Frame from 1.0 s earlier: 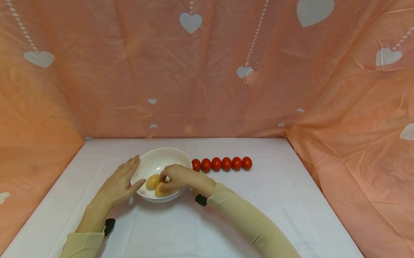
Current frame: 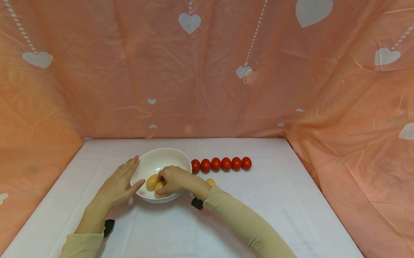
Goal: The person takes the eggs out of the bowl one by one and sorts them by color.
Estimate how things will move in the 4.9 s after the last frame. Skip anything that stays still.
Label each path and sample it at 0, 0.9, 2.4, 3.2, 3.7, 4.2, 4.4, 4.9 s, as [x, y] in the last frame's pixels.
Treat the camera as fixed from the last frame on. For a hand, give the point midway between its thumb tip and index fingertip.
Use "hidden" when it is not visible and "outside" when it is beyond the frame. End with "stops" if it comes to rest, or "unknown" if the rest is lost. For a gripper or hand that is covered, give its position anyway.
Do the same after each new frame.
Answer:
tan egg: [160, 187] [166, 177] [218, 174] [222, 186] stops
right hand: [156, 188] [162, 178] [214, 175] [219, 186] [217, 186] [217, 186] [216, 181] [206, 167]

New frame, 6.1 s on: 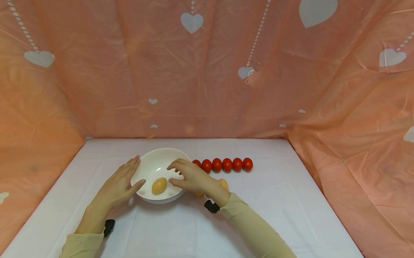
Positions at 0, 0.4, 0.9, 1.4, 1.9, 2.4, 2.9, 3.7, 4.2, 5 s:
tan egg: [159, 186] [159, 186] [154, 186] [153, 187] [153, 186] [157, 180] [166, 174] [193, 169] [209, 168] [228, 173]
right hand: [167, 176] [157, 180] [151, 184] [149, 188] [149, 187] [152, 181] [161, 175] [187, 169] [203, 168] [222, 173]

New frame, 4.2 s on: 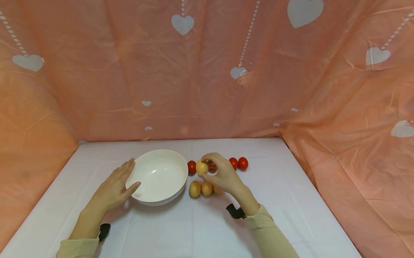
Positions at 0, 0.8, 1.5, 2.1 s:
tan egg: [202, 168] [222, 171] [230, 179] [229, 186]
right hand: [198, 169] [217, 173] [227, 181] [225, 187]

